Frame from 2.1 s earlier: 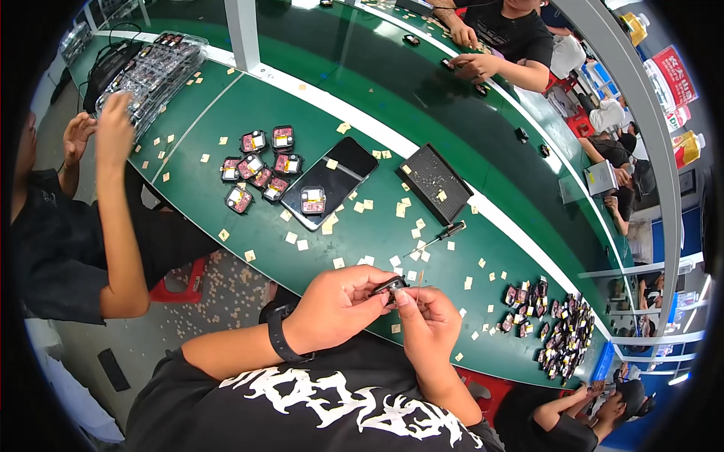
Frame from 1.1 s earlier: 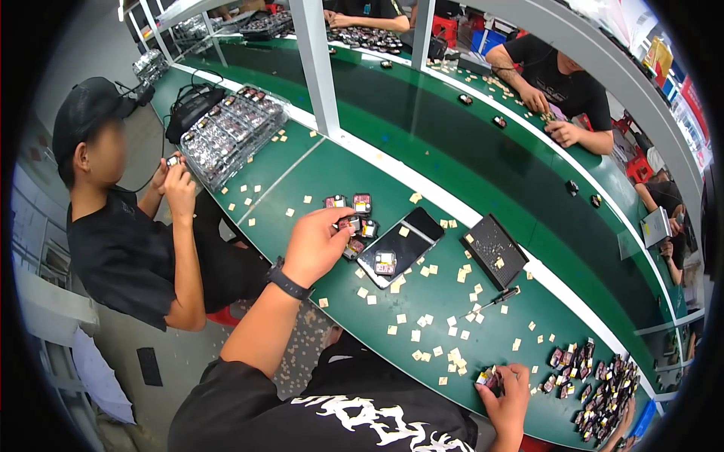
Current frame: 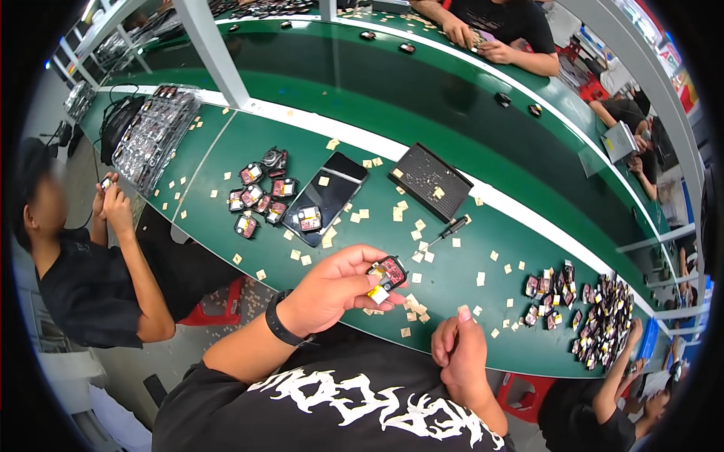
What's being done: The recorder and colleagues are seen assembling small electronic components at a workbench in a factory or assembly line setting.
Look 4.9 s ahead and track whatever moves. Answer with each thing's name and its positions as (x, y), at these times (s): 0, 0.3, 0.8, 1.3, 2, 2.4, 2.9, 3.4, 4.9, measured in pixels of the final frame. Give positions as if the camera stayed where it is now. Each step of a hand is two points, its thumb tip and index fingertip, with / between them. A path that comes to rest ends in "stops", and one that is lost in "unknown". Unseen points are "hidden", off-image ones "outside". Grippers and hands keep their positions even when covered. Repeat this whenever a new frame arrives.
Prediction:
small black electronic module: (387, 273) (397, 278) (391, 273) (389, 275) (402, 289) (388, 286) (390, 291) (399, 289) (361, 300)
left hand: (376, 276)/(393, 259) (391, 279)/(402, 266) (382, 271)/(389, 267) (385, 281)/(388, 261) (394, 297)/(394, 280) (382, 289)/(381, 273) (387, 302)/(392, 288) (391, 301)/(398, 289) (345, 313)/(361, 279)
right hand: (461, 309)/(448, 344) (429, 319)/(411, 326) (437, 312)/(423, 340) (420, 314)/(418, 310) (411, 309)/(418, 310) (436, 311)/(450, 289) (403, 304)/(411, 295) (405, 302)/(408, 299) (463, 288)/(471, 272)

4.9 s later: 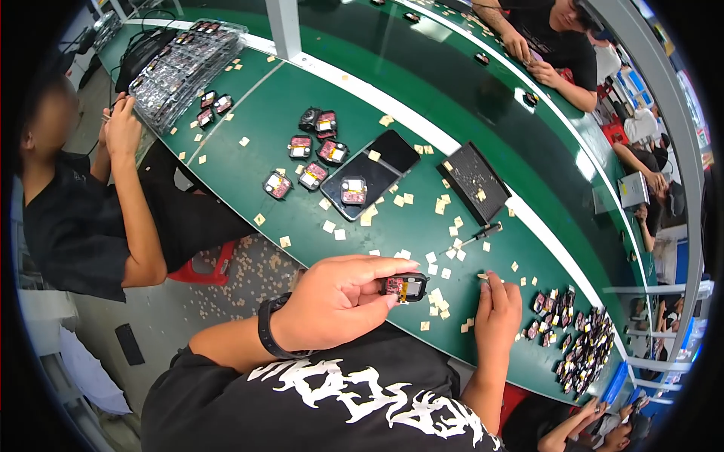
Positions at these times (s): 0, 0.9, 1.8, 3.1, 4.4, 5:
small black electronic module: (405, 287) (260, 159) (251, 154) stops
black smartphone: (370, 174) (408, 184) hidden hidden hidden hidden
small black electronic module with white label: (354, 191) (366, 199) (405, 271) stops
left hand: (386, 299)/(413, 265) (269, 162)/(262, 145) (442, 412)/(491, 377) (353, 336)/(359, 325) (410, 353)/(424, 346) (430, 382)/(442, 378)
right hand: (482, 291)/(492, 277) (423, 196)/(396, 157) (486, 383)/(513, 339) (373, 232)/(363, 220) (397, 393)/(398, 383) (406, 388)/(415, 374)

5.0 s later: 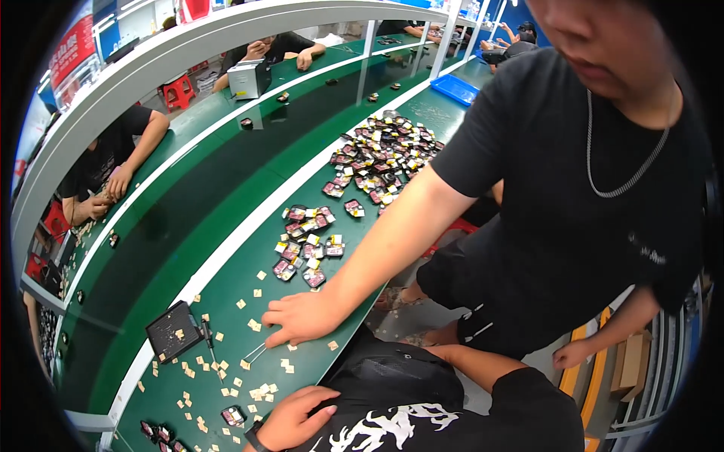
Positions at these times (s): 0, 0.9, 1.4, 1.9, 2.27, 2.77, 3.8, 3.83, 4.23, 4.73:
left hand: (336, 412)/(340, 395) (372, 370)/(373, 378) (381, 367)/(378, 373) (387, 378)/(385, 375) (376, 361)/(369, 364) (378, 342)/(374, 348) (398, 368)/(402, 369) (398, 368)/(402, 369) (398, 373)/(404, 371) (393, 376)/(398, 377)
right hand: (404, 365)/(392, 353) (403, 328)/(398, 311) (404, 318)/(401, 302) (399, 292)/(401, 274) (403, 275)/(407, 259) (349, 280)/(354, 266) (415, 355)/(410, 358) (416, 353)/(411, 357) (423, 365)/(407, 367) (414, 372)/(403, 360)

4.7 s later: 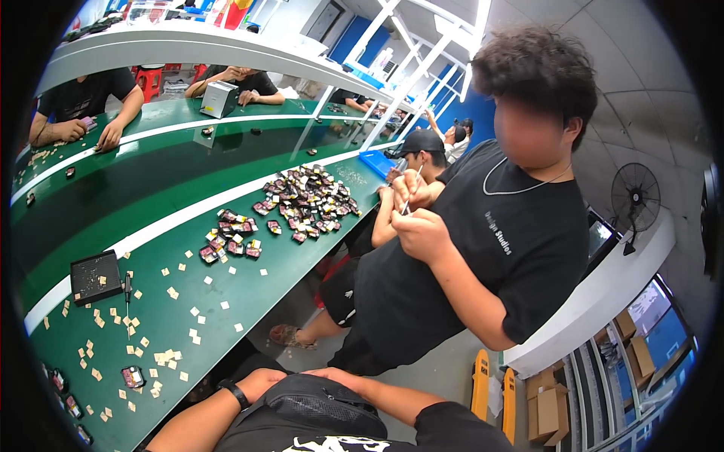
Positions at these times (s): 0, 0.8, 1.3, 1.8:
left hand: (289, 384)/(294, 388) outside/(241, 442) outside unknown
right hand: (308, 390)/(297, 379) (306, 368)/(289, 358) (268, 390)/(257, 387) (394, 237)/(373, 163)

